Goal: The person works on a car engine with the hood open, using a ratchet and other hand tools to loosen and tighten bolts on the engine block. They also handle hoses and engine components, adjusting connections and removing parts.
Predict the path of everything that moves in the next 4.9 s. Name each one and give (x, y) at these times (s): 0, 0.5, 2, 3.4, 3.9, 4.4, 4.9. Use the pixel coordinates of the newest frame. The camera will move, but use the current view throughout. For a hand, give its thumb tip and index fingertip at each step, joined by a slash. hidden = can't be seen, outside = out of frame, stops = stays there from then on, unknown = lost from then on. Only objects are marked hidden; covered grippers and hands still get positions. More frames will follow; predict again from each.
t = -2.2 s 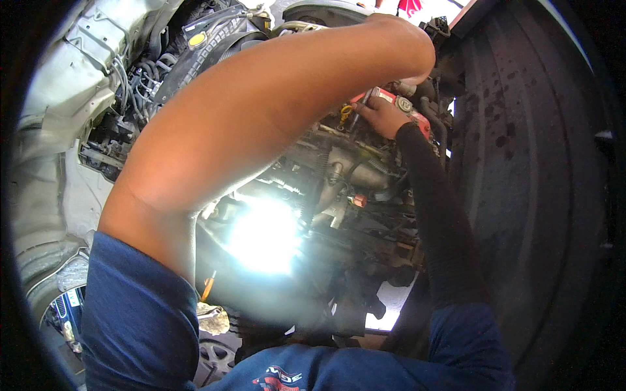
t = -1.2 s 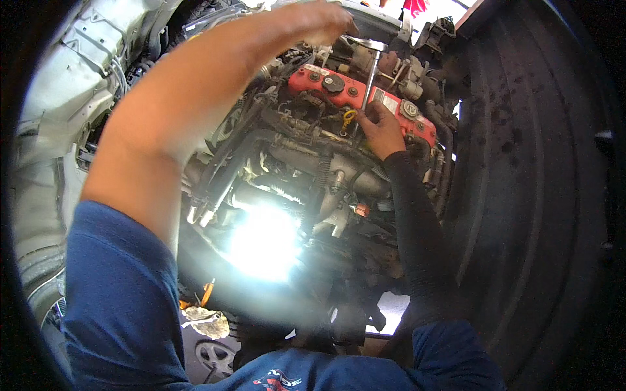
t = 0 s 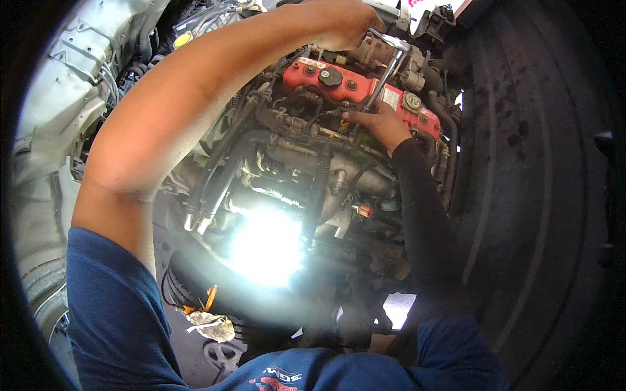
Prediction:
ratchet with long extension and socket: (392, 67) hidden (377, 55) (383, 60) (386, 52) (230, 286) (212, 351)
left hand: (354, 41)/(376, 35) (390, 90)/(391, 71) (363, 22)/(352, 21) (384, 21)/(348, 29) (391, 33)/(360, 25) (229, 286)/(214, 275) (200, 362)/(209, 349)
right hand: (347, 116)/(355, 106) (420, 62)/(392, 53) (394, 44)/(365, 64) (394, 55)/(366, 66) (397, 43)/(377, 60) (252, 311)/(253, 283) (226, 374)/(233, 344)

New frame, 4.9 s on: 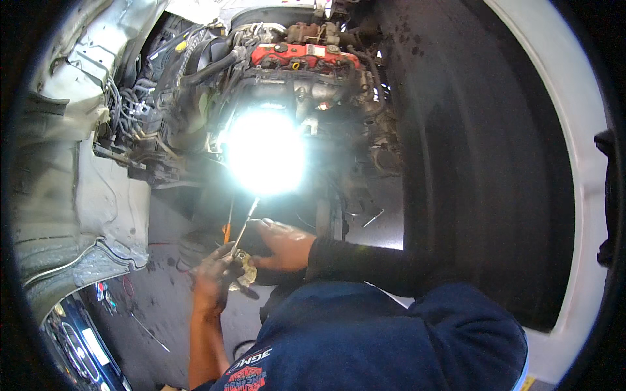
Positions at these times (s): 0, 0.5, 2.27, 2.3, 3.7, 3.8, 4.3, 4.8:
ratchet with long extension and socket: (238, 241) (302, 199) (339, 139) (341, 146) (339, 144) (340, 136) (340, 122) (336, 122)
left hand: (228, 257)/(234, 247) (287, 164)/(292, 162) (343, 128)/(339, 132) (343, 128)/(339, 132) (340, 125)/(340, 131) (339, 124)/(338, 130) (331, 126)/(334, 128) (322, 126)/(328, 126)
right hand: (256, 262)/(256, 224) (300, 224)/(311, 192) (348, 151)/(350, 144) (356, 150)/(356, 144) (355, 135)/(366, 131) (351, 134)/(362, 128) (342, 130)/(353, 123) (335, 132)/(344, 125)

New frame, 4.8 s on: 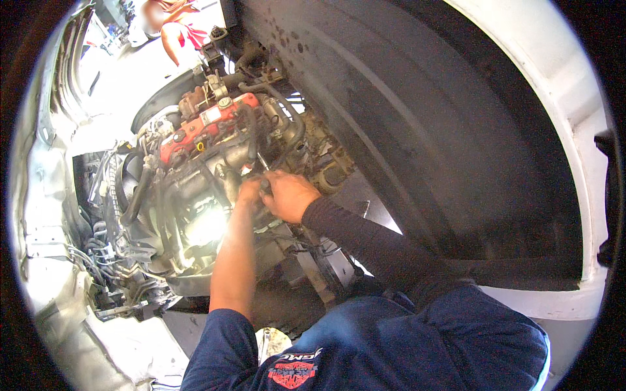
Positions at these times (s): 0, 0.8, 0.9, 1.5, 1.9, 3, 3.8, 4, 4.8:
ratchet with long extension and socket: (267, 174) (266, 175) (268, 174) (278, 190) (282, 194) (283, 192) (266, 168) (281, 190) (271, 174)
left hand: (261, 179)/(267, 175) (262, 178)/(269, 177) (265, 178)/(272, 176) (265, 175)/(269, 170) (274, 173)/(276, 176) (272, 172)/(271, 173) (263, 171)/(268, 170) (272, 176)/(270, 176) (271, 174)/(272, 173)
right hand: (267, 197)/(271, 182) (264, 199)/(267, 183) (259, 203)/(261, 185) (251, 224)/(247, 209) (299, 167)/(304, 162) (306, 162)/(311, 161) (251, 209)/(250, 192) (279, 181)/(283, 178) (270, 194)/(272, 171)

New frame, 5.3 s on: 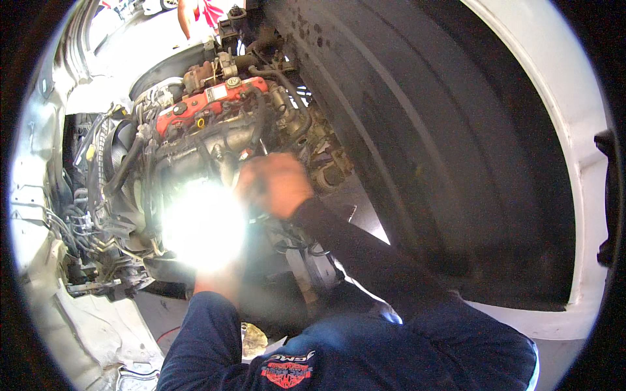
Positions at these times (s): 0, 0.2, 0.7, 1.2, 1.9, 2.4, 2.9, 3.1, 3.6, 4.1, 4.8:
ratchet with long extension and socket: (266, 153) (267, 160) (265, 152) (264, 152) (281, 191) (282, 194) (281, 196) (281, 196) (280, 194) hidden hidden
left hand: (272, 155)/(273, 161) (272, 157)/(272, 164) (273, 156)/(274, 157) (270, 159)/(270, 162) (272, 155)/(270, 161) (272, 158)/(270, 162) (273, 158)/(272, 162) (270, 161)/(270, 164) (271, 163)/(271, 169) (240, 194)/(245, 194) (232, 390)/(244, 378)
right hand: (253, 190)/(255, 172) (267, 184)/(271, 168) (259, 190)/(253, 175) (245, 191)/(246, 175) (296, 186)/(308, 185) (309, 183)/(329, 187) (321, 200)/(321, 189) (301, 200)/(318, 188) (302, 191)/(318, 186) (263, 232)/(268, 211) outside/(223, 378)

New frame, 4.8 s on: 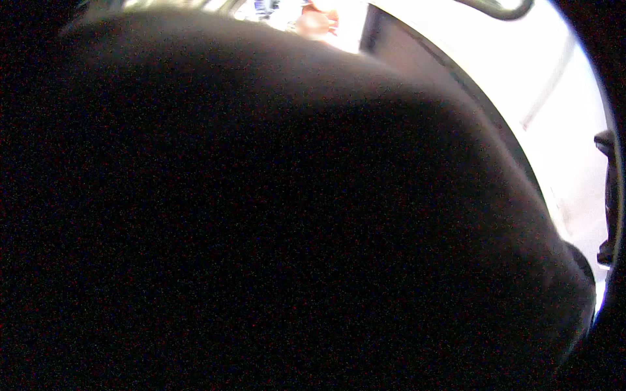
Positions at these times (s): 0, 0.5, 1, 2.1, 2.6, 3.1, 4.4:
ratchet with long extension and socket: hidden (108, 375) outside hidden hidden hidden hidden
stained cream and red rag: (246, 261) (246, 261) (246, 261) (246, 261) (246, 261) (246, 261) (220, 260)
small silver wrench: hidden hidden hidden (241, 266) (241, 266) (241, 266) (218, 238)
left hand: (254, 195)/(268, 198) (215, 280)/(231, 274) (279, 389)/(275, 382) outside unknown
right hand: (254, 194)/(259, 181) outside outside (294, 308)/(298, 295) (249, 347)/(245, 334) (180, 287)/(180, 278) (216, 254)/(217, 247)

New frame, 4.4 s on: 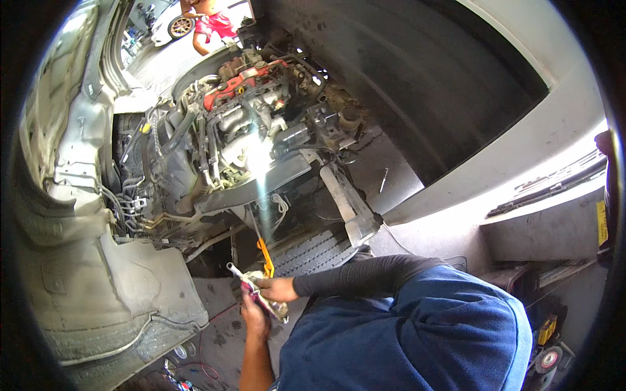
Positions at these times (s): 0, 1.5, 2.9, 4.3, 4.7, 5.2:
stained cream and red rag: (262, 296) (275, 288) (318, 264) hidden hidden (323, 273)
small silver wrench: (245, 279) (260, 272) (339, 243) hidden hidden (340, 249)
left hand: (240, 286)/(256, 280) (268, 267)/(266, 279) (345, 259)/(343, 254) (366, 275)/(359, 277) (354, 267)/(349, 267) (341, 264)/(333, 254)
right hand: (256, 295)/(250, 287) (281, 125)/(275, 116) (442, 352)/(442, 353) outside outside outside/(508, 386)

